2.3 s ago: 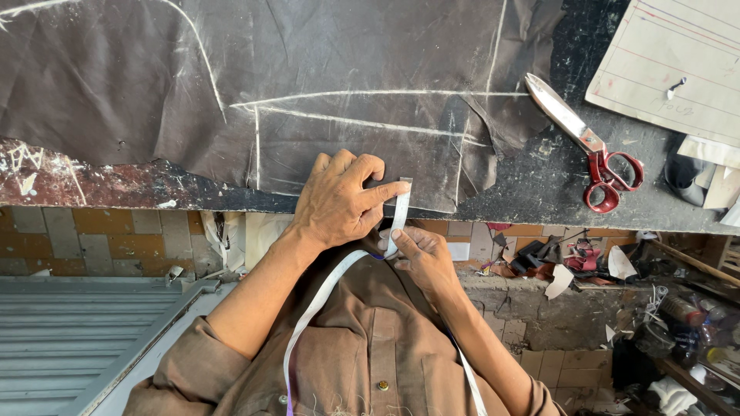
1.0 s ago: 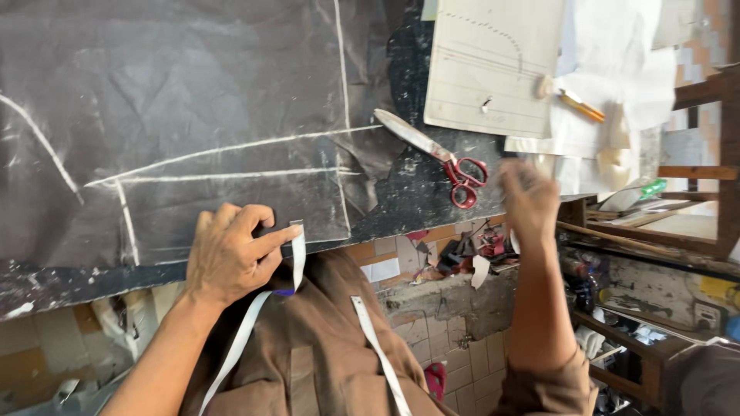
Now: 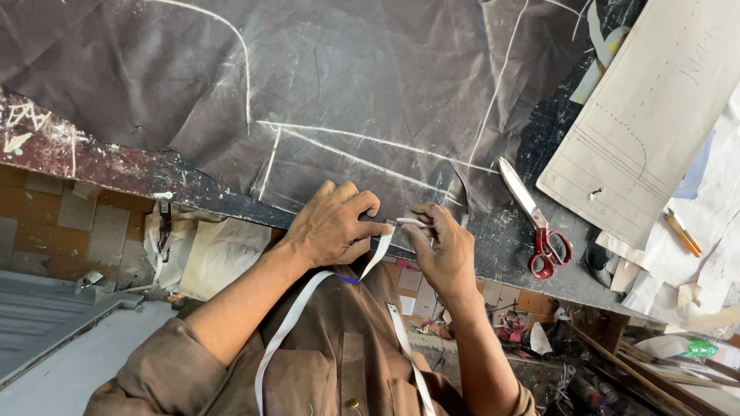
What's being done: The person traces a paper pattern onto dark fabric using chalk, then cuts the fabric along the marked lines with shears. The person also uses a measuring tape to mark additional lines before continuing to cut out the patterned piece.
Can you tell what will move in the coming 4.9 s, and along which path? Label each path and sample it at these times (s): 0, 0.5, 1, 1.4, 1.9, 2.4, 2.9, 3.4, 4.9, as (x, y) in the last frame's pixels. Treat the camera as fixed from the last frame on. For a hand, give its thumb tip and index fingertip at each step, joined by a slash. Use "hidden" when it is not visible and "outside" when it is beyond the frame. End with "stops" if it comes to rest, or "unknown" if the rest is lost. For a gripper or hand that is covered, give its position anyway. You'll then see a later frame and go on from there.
red-handled shears: (538, 220) (538, 220) (538, 220) (538, 220) (538, 220) (538, 220) (538, 220) (538, 220) (538, 196)
white measuring tape: (320, 276) (316, 278) (334, 271) (337, 266) (342, 263) (343, 264) (342, 264) (404, 285) (404, 285)
tailor's chalk: (409, 222) (389, 223) (437, 234) (441, 234) (442, 232) (442, 234) (440, 235) (588, 223) hidden
left hand: (367, 240)/(385, 234) (365, 235)/(381, 234) (390, 234)/(401, 201) (392, 239)/(412, 194) (395, 234)/(416, 189) (396, 233)/(416, 188) (398, 233)/(417, 187) (402, 287)/(382, 273) (474, 229)/(463, 218)
right hand: (405, 224)/(414, 206) (406, 233)/(391, 219) (439, 238)/(449, 224) (444, 237)/(456, 225) (446, 235)/(459, 225) (446, 237)/(458, 226) (444, 237)/(457, 227) (599, 225)/(611, 218) (573, 218)/(591, 216)

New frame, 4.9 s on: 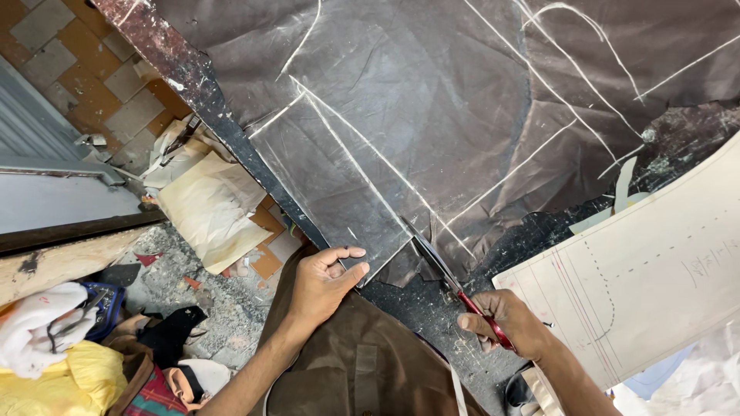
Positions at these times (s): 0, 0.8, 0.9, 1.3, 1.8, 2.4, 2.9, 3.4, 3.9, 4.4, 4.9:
red-handled shears: (453, 284) (437, 269) (433, 263) (420, 245) (408, 227) (378, 187) (357, 160) (351, 147) (380, 182) (215, 233) (156, 155)
left hand: (365, 268)/(363, 254) (363, 266)/(362, 252) (363, 267)/(362, 252) (361, 264)/(359, 251) (360, 263)/(359, 250) (357, 260)/(357, 248) (358, 258)/(356, 246) (354, 255)/(354, 244) (309, 275)/(322, 237) (126, 62)/(134, 53) (122, 50)/(114, 34)
right hand: (460, 318)/(481, 329) (433, 299)/(459, 311) (429, 293)/(457, 305) (415, 276)/(445, 289) (394, 249)/(416, 266) (369, 210)/(396, 229) (346, 181)/(381, 199) (337, 171)/(373, 186) (361, 222)/(394, 236) (179, 244)/(189, 286) (87, 135)/(89, 156)

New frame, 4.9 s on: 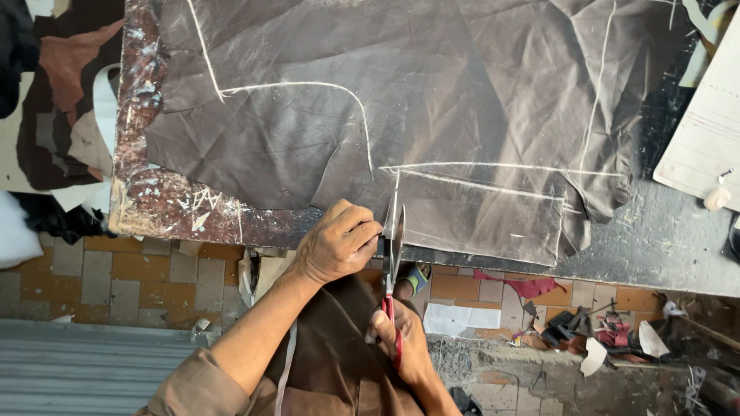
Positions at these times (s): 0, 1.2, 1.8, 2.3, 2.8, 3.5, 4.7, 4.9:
red-handled shears: (390, 289) (377, 263) (486, 363) (694, 308) (714, 208) (710, 204) outside outside
small rectangular dark fabric piece: (480, 220) (480, 220) (423, 208) (453, 194) (485, 235) (475, 210) (595, 121) (595, 124)
left hand: (374, 235)/(377, 229) (360, 236)/(363, 235) (428, 244)/(432, 235) (531, 213)/(546, 201) (537, 218)/(566, 196) (495, 175)/(502, 164) (678, 124)/(649, 108) (682, 120)/(653, 102)
right hand: (376, 314)/(376, 327) (362, 276)/(360, 297) (451, 387)/(452, 405) (659, 324)/(640, 330) (699, 240)/(714, 250) (691, 238)/(705, 241) outside outside

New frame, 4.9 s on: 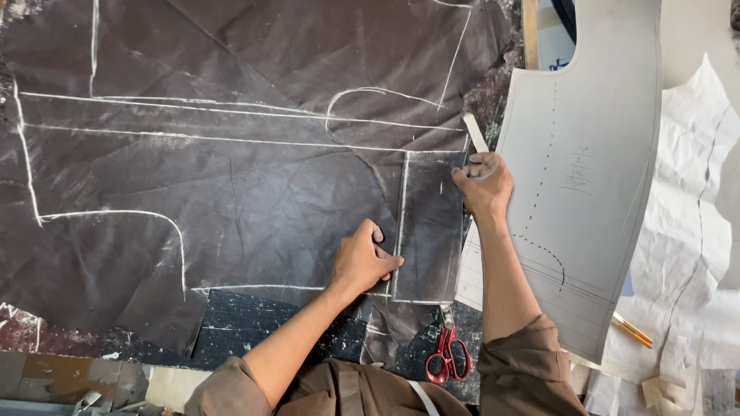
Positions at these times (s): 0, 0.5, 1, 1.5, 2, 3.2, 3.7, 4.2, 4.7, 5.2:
red-handled shears: (446, 324) (446, 324) (446, 324) (446, 324) (446, 324) (446, 324) (446, 324) (446, 324) (473, 346) (517, 369)
tailor's chalk: (501, 318) (501, 318) (501, 318) (512, 320) (431, 258) (442, 248) (521, 225) (592, 270) stops
small rectangular dark fabric piece: (429, 228) (430, 229) (426, 236) (429, 236) (433, 235) (431, 234) (498, 223) (576, 258) stops
left hand: (399, 260)/(377, 242) (399, 262)/(379, 245) (399, 268)/(385, 249) (405, 269)/(404, 241) (404, 276)/(406, 225) (403, 282)/(395, 238) (340, 313)/(336, 286) (299, 355)/(300, 341) (397, 381)/(396, 357) (404, 357)/(402, 355)
right hand: (450, 162)/(470, 151) (452, 271)/(467, 257) (495, 343)/(506, 339) (501, 329)/(522, 325) (430, 269)/(434, 255) (441, 254)/(447, 246) (523, 232)/(537, 224) (526, 323)/(528, 322) (451, 382)/(473, 374) (529, 380)/(532, 390)

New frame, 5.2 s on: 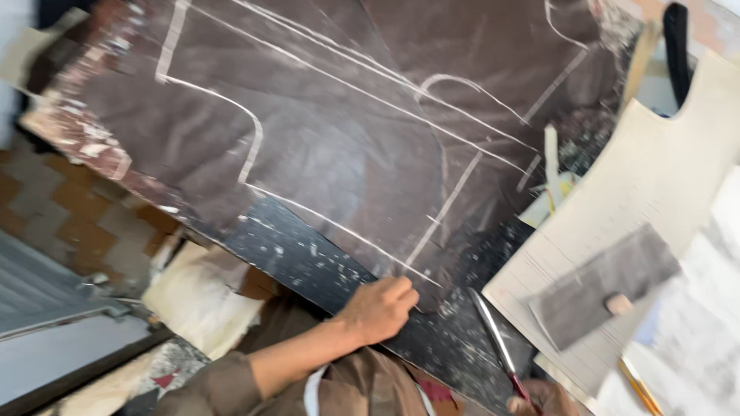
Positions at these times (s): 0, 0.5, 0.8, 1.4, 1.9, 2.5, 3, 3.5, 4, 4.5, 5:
red-handled shears: (508, 364) (483, 291) (477, 289) (460, 275) (442, 268) (406, 254) (364, 233) (327, 214) (296, 201) (264, 187) (230, 169)
large chalk-marked dark fabric: (353, 81) (375, 113) (380, 116) (379, 118) (382, 110) (378, 88) stops
left hand: (405, 308)/(403, 305) (413, 309)/(423, 297) (415, 307)/(425, 296) (413, 310)/(426, 299) (413, 309)/(425, 300) (411, 311)/(422, 302) (412, 309)/(419, 303) stops
right hand: (515, 382)/(513, 398) (502, 344)/(522, 348) (498, 350)/(518, 351) (473, 333)/(498, 333) (459, 325)/(491, 325) (438, 307)/(464, 308) (413, 287)/(438, 285) (384, 268)/(407, 270) (360, 254)/(385, 254) (337, 239)/(363, 237) (312, 217)/(343, 223)

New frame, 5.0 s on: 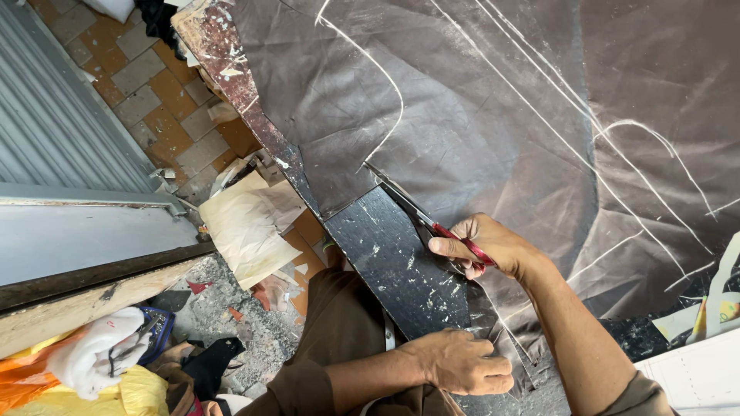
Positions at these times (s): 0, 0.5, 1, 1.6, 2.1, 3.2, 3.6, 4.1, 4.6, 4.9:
red-handled shears: (428, 221) (426, 228) (446, 323) (325, 269) (298, 210) (305, 192) (320, 183) (351, 175) (394, 162) (413, 146)
narrow dark fabric strip: (483, 310) (490, 312) (283, 261) hidden hidden hidden hidden hidden hidden hidden
large chalk-marked dark fabric: (532, 92) (532, 92) (532, 92) (510, 100) (509, 105) (508, 96) (512, 103) (513, 107) (518, 112) (517, 111)
left hand: (498, 383)/(500, 379) (496, 383)/(510, 386) (294, 222)/(271, 214) (305, 180)/(301, 175) (285, 153)/(285, 158) (275, 157)/(266, 153) (296, 153)/(285, 149) (304, 152)/(291, 146) (319, 162)/(305, 151) (318, 163)/(305, 148)
right hand: (430, 245)/(459, 263) (426, 267)/(462, 269) (427, 333)/(434, 345) (302, 290)/(294, 313) (267, 219)/(256, 236) (284, 191)/(271, 211) (300, 184)/(288, 210) (330, 185)/(326, 218) (385, 178)/(394, 212) (402, 170)/(422, 196)

